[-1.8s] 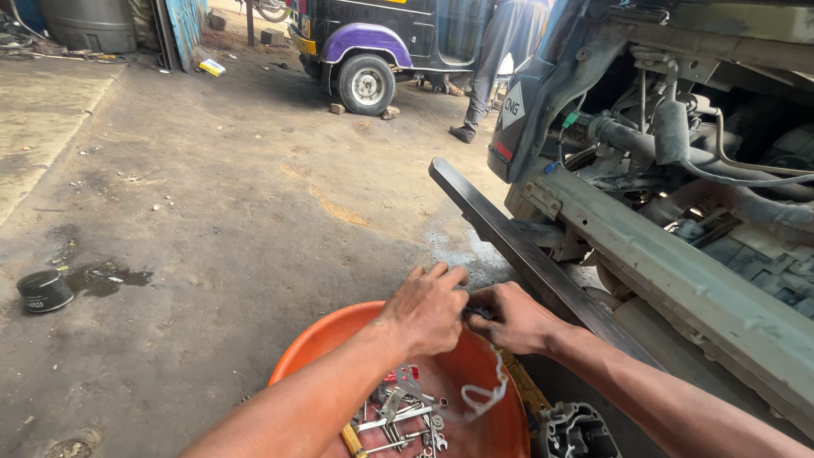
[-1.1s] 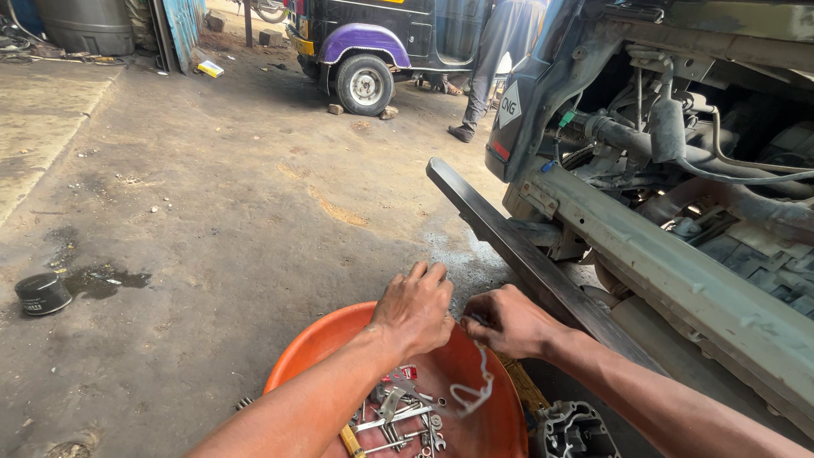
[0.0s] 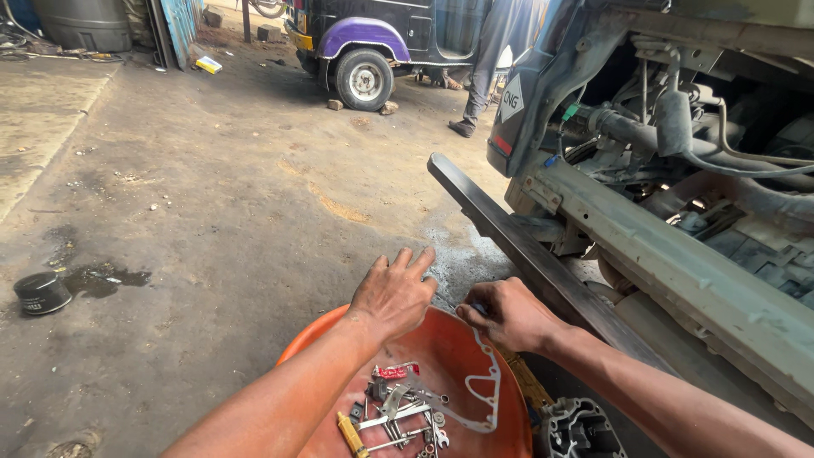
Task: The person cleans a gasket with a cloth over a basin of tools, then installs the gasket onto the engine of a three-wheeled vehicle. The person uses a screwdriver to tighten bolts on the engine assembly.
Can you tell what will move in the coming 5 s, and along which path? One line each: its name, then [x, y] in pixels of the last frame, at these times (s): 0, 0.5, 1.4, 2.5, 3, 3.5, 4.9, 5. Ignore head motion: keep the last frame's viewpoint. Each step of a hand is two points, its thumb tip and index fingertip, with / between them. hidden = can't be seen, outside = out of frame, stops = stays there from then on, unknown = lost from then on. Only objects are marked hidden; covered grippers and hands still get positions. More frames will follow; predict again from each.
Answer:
thin grey metal gasket: [481, 382] [486, 382] [482, 379] [479, 372] [486, 373] [488, 377] [484, 396] [479, 398]
small blue-grey cloth: [477, 308] [480, 311] [480, 321] [486, 324] [486, 320] [484, 322] stops
left hand: [419, 292]/[416, 294] [417, 298]/[414, 297] [405, 296]/[401, 291] [378, 300]/[378, 298] [435, 333]/[461, 295] [454, 324]/[444, 326] [428, 320]/[422, 313] [425, 318]/[420, 310]
right hand: [463, 310]/[471, 320] [466, 313]/[476, 322] [469, 326]/[475, 329] [479, 335]/[474, 331] [475, 330]/[476, 327] [481, 338]/[481, 327] [472, 334]/[477, 335] [476, 339]/[477, 337]

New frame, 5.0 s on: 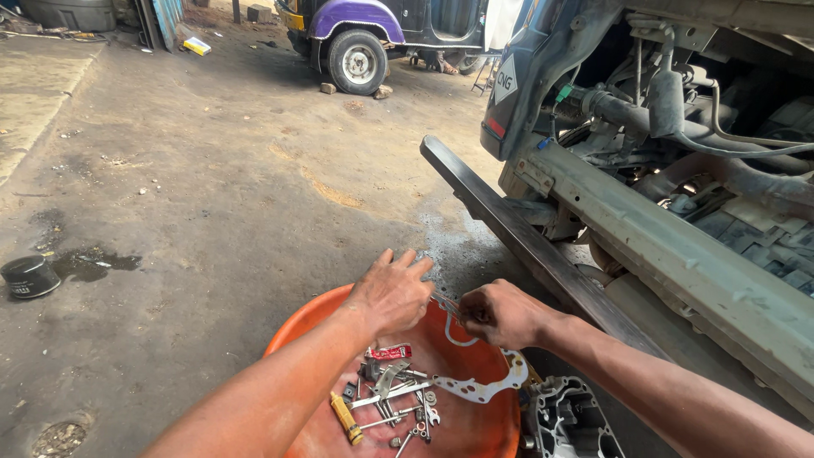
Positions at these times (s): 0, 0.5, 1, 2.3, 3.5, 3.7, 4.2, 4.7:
thin grey metal gasket: [473, 384] [469, 384] [466, 374] [471, 374] [468, 366] [470, 377] [465, 370] [471, 358]
left hand: [420, 305]/[415, 297] [409, 301]/[404, 293] [396, 294]/[391, 290] [450, 327]/[441, 311] [435, 310]/[431, 314] [434, 312]/[432, 316] [426, 311]/[427, 313] [425, 306]/[426, 305]
right hand: [470, 326]/[472, 324] [473, 328]/[470, 328] [469, 329]/[470, 328] [480, 320]/[470, 313] [479, 329]/[476, 313] [472, 318]/[476, 318] [480, 330]/[473, 311] [481, 328]/[479, 309]

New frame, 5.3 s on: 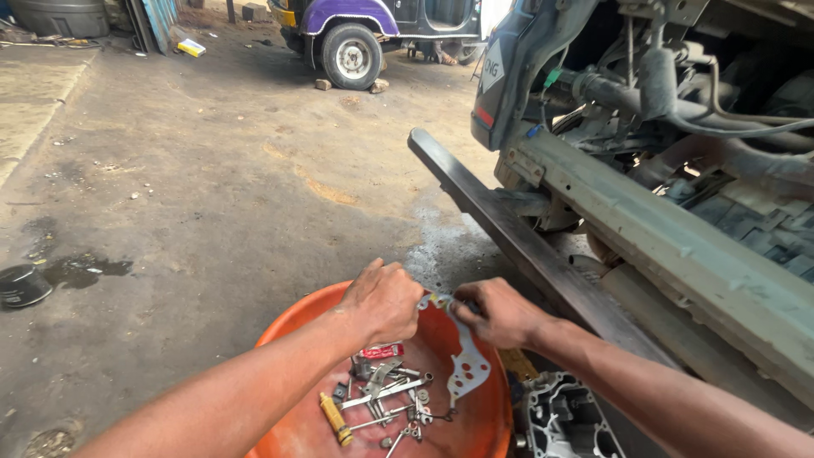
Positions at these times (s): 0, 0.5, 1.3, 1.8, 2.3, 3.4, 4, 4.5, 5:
thin grey metal gasket: [467, 363] [464, 363] [458, 351] [457, 354] [462, 346] [477, 341] [468, 339] [455, 333] [446, 333]
small blue-grey cloth: [466, 305] [461, 294] [464, 302] [464, 304] [459, 285] [456, 292] [454, 295] [447, 298] [455, 301]
left hand: [406, 312]/[399, 309] [404, 304]/[400, 302] [402, 302]/[402, 299] [402, 304]/[403, 299] [416, 304]/[421, 274] [413, 296]/[410, 285] [411, 285]/[413, 284] [395, 273]/[400, 273] [383, 275]/[385, 275]
right hand: [456, 309]/[462, 313] [448, 292]/[463, 302] [458, 319]/[459, 307] [465, 319]/[464, 306] [453, 299]/[453, 293] [442, 302]/[457, 308] [436, 303]/[449, 308] [443, 313]/[447, 308] [441, 314]/[454, 317]

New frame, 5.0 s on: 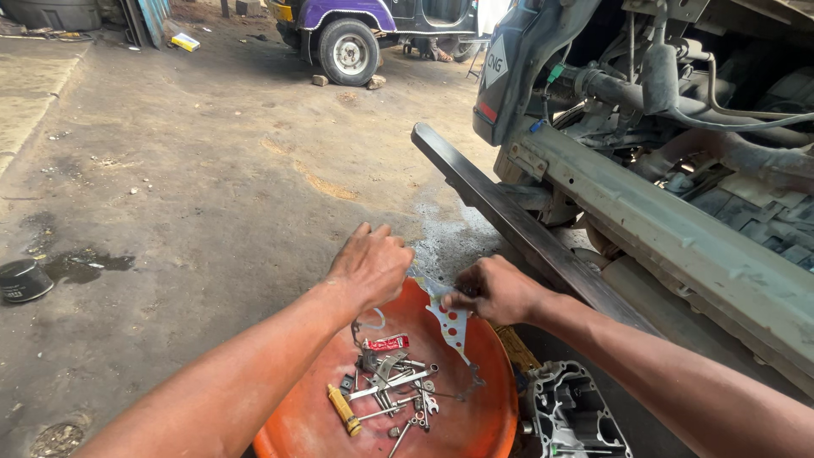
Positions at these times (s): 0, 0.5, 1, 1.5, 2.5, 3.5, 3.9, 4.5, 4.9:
thin grey metal gasket: [452, 324] [456, 318] [462, 331] [467, 335] [458, 295] [457, 304] [450, 294] stops
left hand: [389, 267]/[391, 267] [396, 276]/[392, 272] [404, 272]/[402, 276] [407, 280]/[404, 278] [406, 276]/[394, 272] [414, 281]/[413, 277] [399, 280]/[399, 280] stops
right hand: [447, 305]/[460, 308] [445, 295]/[457, 302] [442, 301]/[449, 303] [445, 315]/[450, 307] [460, 317]/[454, 303] [460, 322]/[461, 307] [450, 295]/[464, 310] [454, 308]/[464, 315] [465, 312]/[472, 317]

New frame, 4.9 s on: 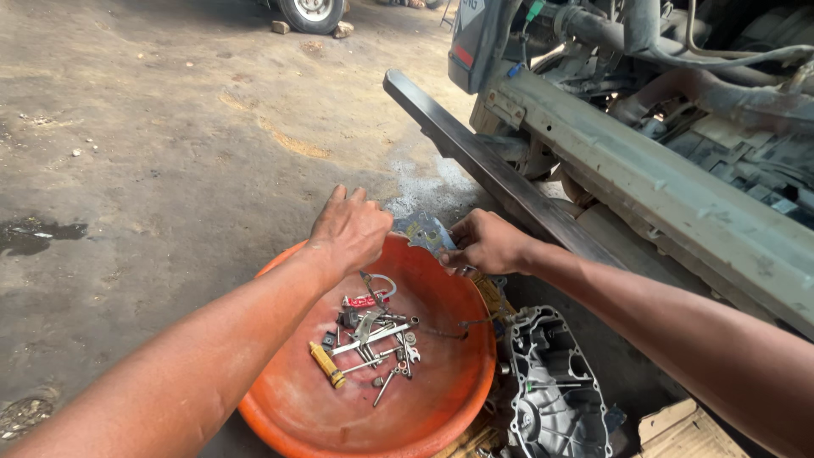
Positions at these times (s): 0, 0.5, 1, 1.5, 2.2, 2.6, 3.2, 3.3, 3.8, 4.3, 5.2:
thin grey metal gasket: [427, 238] [410, 237] [401, 234] [394, 230] [400, 235] [410, 248] [408, 245] [406, 244] [407, 242] [393, 227] [376, 201]
left hand: [370, 229]/[371, 231] [354, 227]/[356, 230] [344, 228]/[344, 231] [338, 227]/[335, 230] [348, 227]/[345, 229] [348, 233]/[345, 233] [357, 231]/[357, 233] [356, 232]/[356, 233] [351, 230]/[353, 231] [335, 214]/[334, 218] [317, 201]/[313, 205]
right hand: [442, 258]/[448, 263] [441, 274]/[445, 275] [447, 259]/[440, 265] [458, 255]/[448, 247] [428, 247]/[414, 239] [413, 230]/[417, 241] [398, 230]/[417, 242] [405, 243]/[419, 245] [413, 266]/[420, 270] [428, 264]/[432, 268] [445, 232]/[423, 214]

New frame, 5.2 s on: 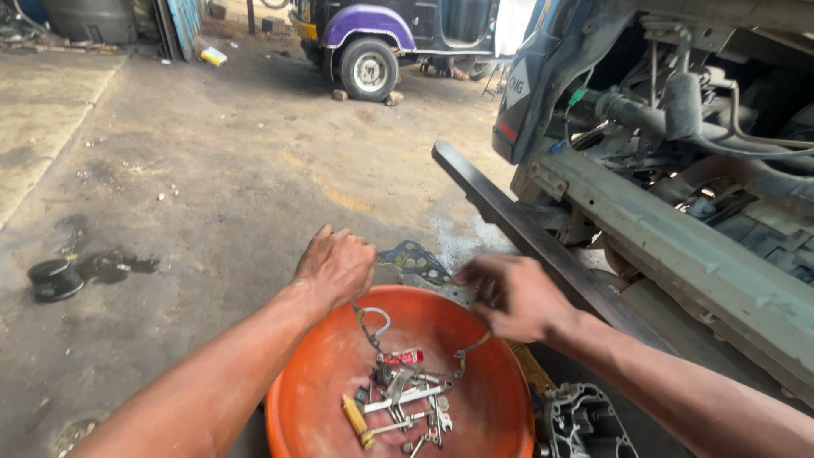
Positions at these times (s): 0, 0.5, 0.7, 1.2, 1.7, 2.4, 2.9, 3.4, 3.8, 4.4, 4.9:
thin grey metal gasket: [418, 265] [431, 269] [424, 271] [424, 275] [416, 276] [417, 275] [422, 270] [423, 266] [424, 269] [419, 260] [393, 277]
left hand: [362, 264]/[357, 266] [379, 276]/[374, 281] [375, 281]/[371, 285] [367, 282]/[371, 282] [362, 283]/[364, 283] [365, 281]/[360, 282] [367, 277]/[362, 283] [373, 277]/[366, 282] [374, 279]/[367, 284] [364, 278]/[360, 276] [340, 287]/[338, 286]
right hand: [488, 303]/[465, 282] [387, 337]/[387, 322] [385, 334]/[378, 329] [395, 338]/[381, 333] [387, 332]/[383, 329] [399, 341]/[388, 330] [395, 340]/[398, 336] [408, 360]/[392, 349] [403, 376]/[392, 353] [405, 369]/[397, 325] [427, 266]/[412, 299]

